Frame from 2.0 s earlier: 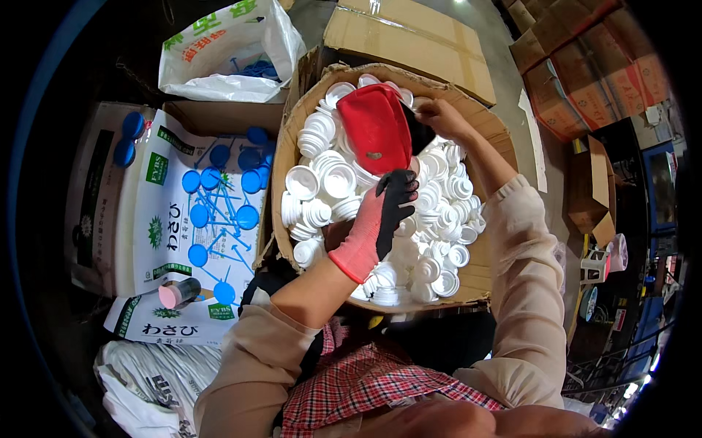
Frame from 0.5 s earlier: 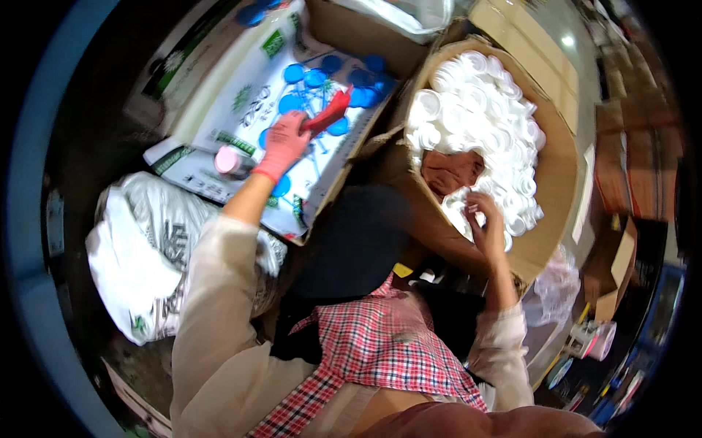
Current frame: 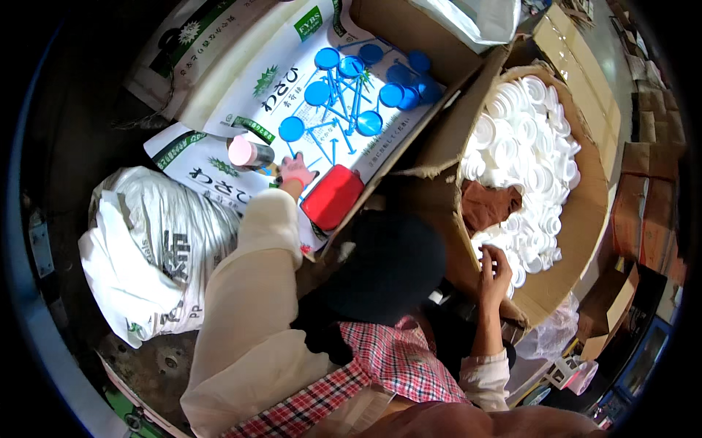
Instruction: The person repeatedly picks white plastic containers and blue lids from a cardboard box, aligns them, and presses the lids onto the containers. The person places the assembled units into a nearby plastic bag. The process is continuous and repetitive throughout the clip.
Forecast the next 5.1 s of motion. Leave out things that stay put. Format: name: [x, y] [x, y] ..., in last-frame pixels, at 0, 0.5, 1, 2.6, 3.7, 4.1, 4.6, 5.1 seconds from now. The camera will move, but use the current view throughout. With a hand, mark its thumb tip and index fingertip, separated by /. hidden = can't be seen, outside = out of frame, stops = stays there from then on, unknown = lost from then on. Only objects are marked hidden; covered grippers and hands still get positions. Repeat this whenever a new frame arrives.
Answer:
brown cloth: [489, 205] [489, 205] [489, 205] [527, 222] [544, 260] [564, 253] [539, 248] [539, 273]
blue plastic lid: [339, 187] [404, 195] [495, 209] [466, 226] [466, 226] [466, 226] [450, 213] [437, 203]
blue plastic lid: [291, 129] [282, 133] [509, 221] [484, 245] stops
blue plastic lid: [317, 93] [317, 93] [317, 93] [441, 111] [542, 266] [551, 240] [534, 260] [481, 212]
blue plastic lid: [369, 123] [369, 123] [369, 123] [455, 97] [536, 223] [535, 231] [533, 240] [533, 240]
left hand: [318, 173]/[298, 156] [288, 144]/[281, 120] [484, 206]/[510, 137] [446, 103]/[440, 85] [545, 258]/[561, 244] [552, 232]/[561, 222] [538, 262]/[543, 246] [440, 199]/[442, 175]
right hand: [486, 253]/[485, 250] [486, 257]/[483, 253] [485, 262]/[505, 250] [553, 229]/[547, 208] [571, 239]/[570, 234] [564, 254]/[577, 249] [558, 235]/[550, 238] [565, 257]/[556, 251]

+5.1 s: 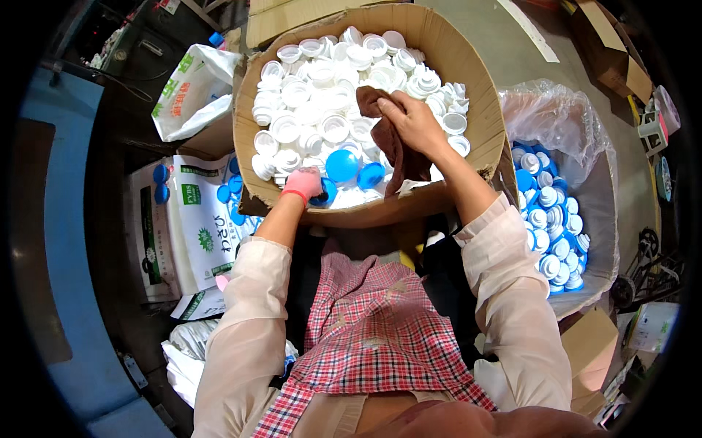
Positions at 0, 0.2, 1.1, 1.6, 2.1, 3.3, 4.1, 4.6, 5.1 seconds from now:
brown cloth: [393, 140] [371, 142] [398, 125] [404, 121] [326, 119] [368, 166] [268, 160] [380, 129] [354, 141]
blue plastic lid: [324, 193] [326, 164] [341, 168] [311, 188] stops
blue plastic lid: [371, 175] [371, 175] [371, 175] [381, 158] hidden [368, 170] stops
blue plastic lid: hidden hidden hidden hidden [223, 198] [271, 169] [290, 149] [320, 120] hidden
left hand: [323, 189]/[310, 176] [327, 165]/[323, 157] [338, 152]/[336, 144] [381, 173]/[377, 164] [346, 118]/[360, 105] [283, 182]/[278, 178] [294, 157]/[290, 131] [306, 132]/[298, 109] [377, 156]/[375, 124]
right hand: [381, 103]/[388, 108] [364, 119]/[368, 118] [392, 89]/[410, 89] [396, 100]/[403, 95] [342, 124]/[337, 100] [368, 141]/[363, 139] [276, 169]/[255, 128] [391, 117]/[389, 101] [351, 134]/[348, 104]

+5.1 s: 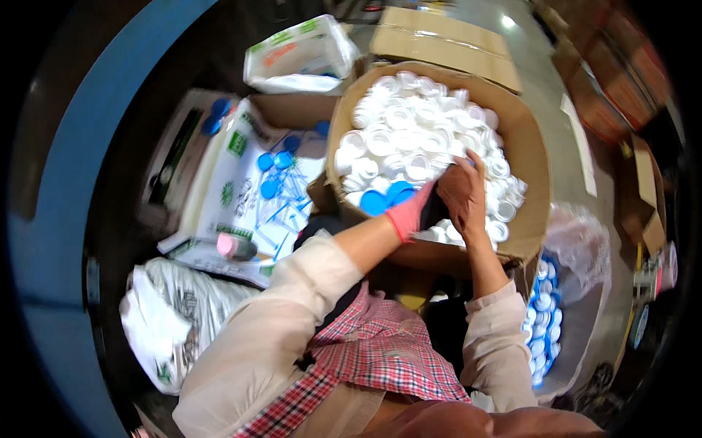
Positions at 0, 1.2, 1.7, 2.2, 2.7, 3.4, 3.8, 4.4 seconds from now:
brown cloth: [453, 188] [439, 212] [437, 214] [421, 180] [447, 175] [441, 181] [493, 176] [472, 186]
blue plastic lid: [265, 162] [265, 162] [264, 165] [312, 133] [438, 201] hidden hidden hidden
blue plastic lid: [283, 160] [283, 160] [283, 160] [302, 131] hidden hidden hidden hidden
left hand: [456, 208]/[466, 182] [278, 188]/[266, 175] [282, 168]/[276, 162] [297, 135]/[291, 124] [455, 182]/[465, 166] [450, 191]/[458, 186] [424, 175]/[422, 173] [401, 178]/[396, 171]
right hand: [454, 181]/[464, 157] [440, 199]/[447, 200] [436, 206]/[440, 208] [423, 176]/[429, 161] [462, 162]/[463, 150] [448, 172]/[447, 158] [503, 179]/[498, 166] [485, 181]/[482, 177]

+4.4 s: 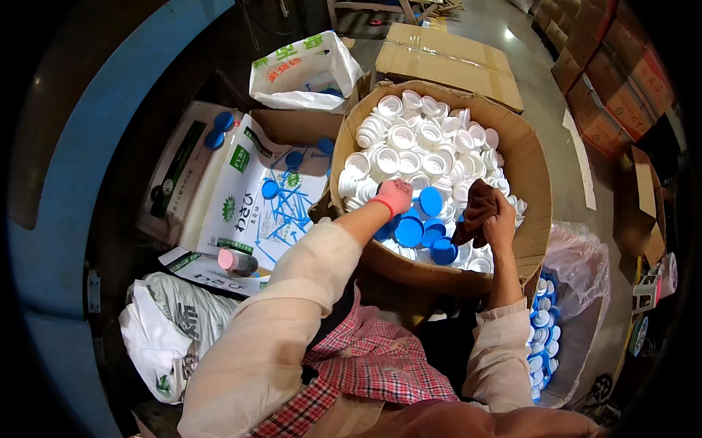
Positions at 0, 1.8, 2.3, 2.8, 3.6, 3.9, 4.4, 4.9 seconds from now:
brown cloth: [476, 210] [478, 213] [478, 193] [430, 241] [416, 229] [427, 225] [458, 175] [441, 197]
stack of blue plastic lids: hidden hidden hidden [336, 164] [320, 125] [391, 146] [430, 159] [445, 182]
left hand: [405, 199]/[400, 191] [467, 200]/[478, 191] [385, 122]/[375, 106] [341, 171]/[329, 166] [326, 159]/[313, 137] [374, 170]/[388, 154] [396, 161]/[413, 146] [432, 153]/[454, 156]
right hand: [489, 206]/[486, 201] [510, 204]/[511, 180] [492, 193]/[488, 183] [435, 252]/[440, 236] [428, 247]/[429, 227] [436, 219]/[442, 210] [450, 178]/[460, 171] [431, 215]/[435, 188]

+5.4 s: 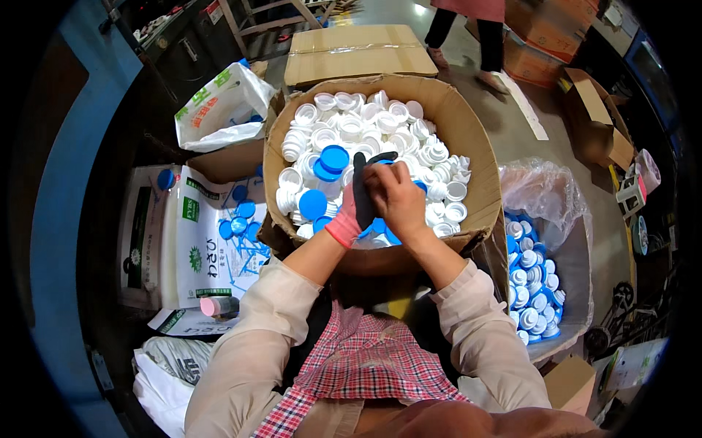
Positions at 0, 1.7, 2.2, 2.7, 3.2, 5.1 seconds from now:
brown cloth: [378, 184] [412, 174] [388, 178] [375, 187] [378, 218] [390, 188]
stack of blue plastic lids: [331, 162] [331, 162] [353, 170] hidden hidden hidden
left hand: [359, 162]/[385, 164] [393, 181]/[389, 171] [344, 176]/[342, 170] [381, 188]/[389, 176] [238, 163]/[233, 160] [402, 195]/[407, 172]
right hand: [373, 188]/[372, 168] [410, 175]/[419, 167] [396, 181]/[399, 165] [374, 191]/[377, 178] [375, 212]/[376, 202] [377, 195]/[381, 181]

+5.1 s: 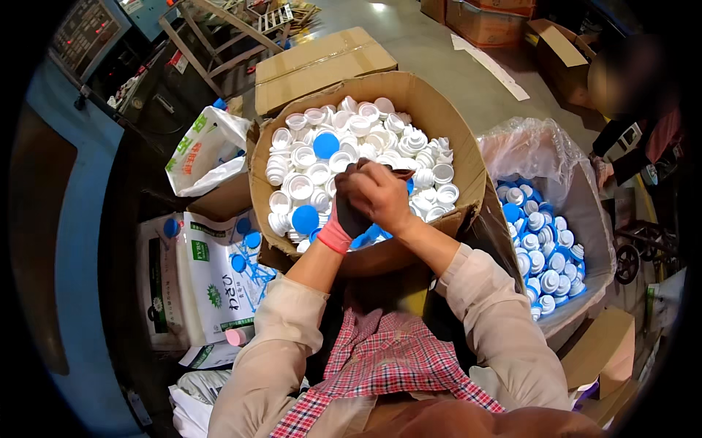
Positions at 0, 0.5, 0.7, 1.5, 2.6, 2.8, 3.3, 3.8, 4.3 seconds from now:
brown cloth: [362, 186] [368, 185] [395, 159] [395, 149] [378, 178] [384, 194] [367, 230] stops
blue plastic lid: [326, 145] [326, 145] [326, 145] [367, 143] [356, 181] [366, 190] hidden hidden hidden
blue plastic lid: [238, 263] [238, 263] [238, 263] [238, 263] [238, 263] [238, 263] [237, 262] [242, 247] [229, 223]
blue plastic lid: [253, 240] [253, 240] [253, 240] [253, 240] [253, 240] [253, 240] [253, 240] [253, 240] [230, 214]
left hand: [381, 190]/[379, 166] [386, 195]/[384, 179] [355, 165]/[352, 159] [365, 150]/[369, 130] [365, 184]/[361, 162] [343, 173]/[333, 156] [238, 253]/[227, 248] [251, 247]/[237, 240] [242, 225]/[227, 216]
right hand: [353, 195]/[351, 181] [368, 185]/[375, 176] [397, 152]/[402, 146] [391, 162]/[399, 136] [379, 178]/[380, 159] [381, 193]/[380, 178] [374, 234]/[360, 216] [369, 233]/[373, 216] [376, 237]/[367, 219]

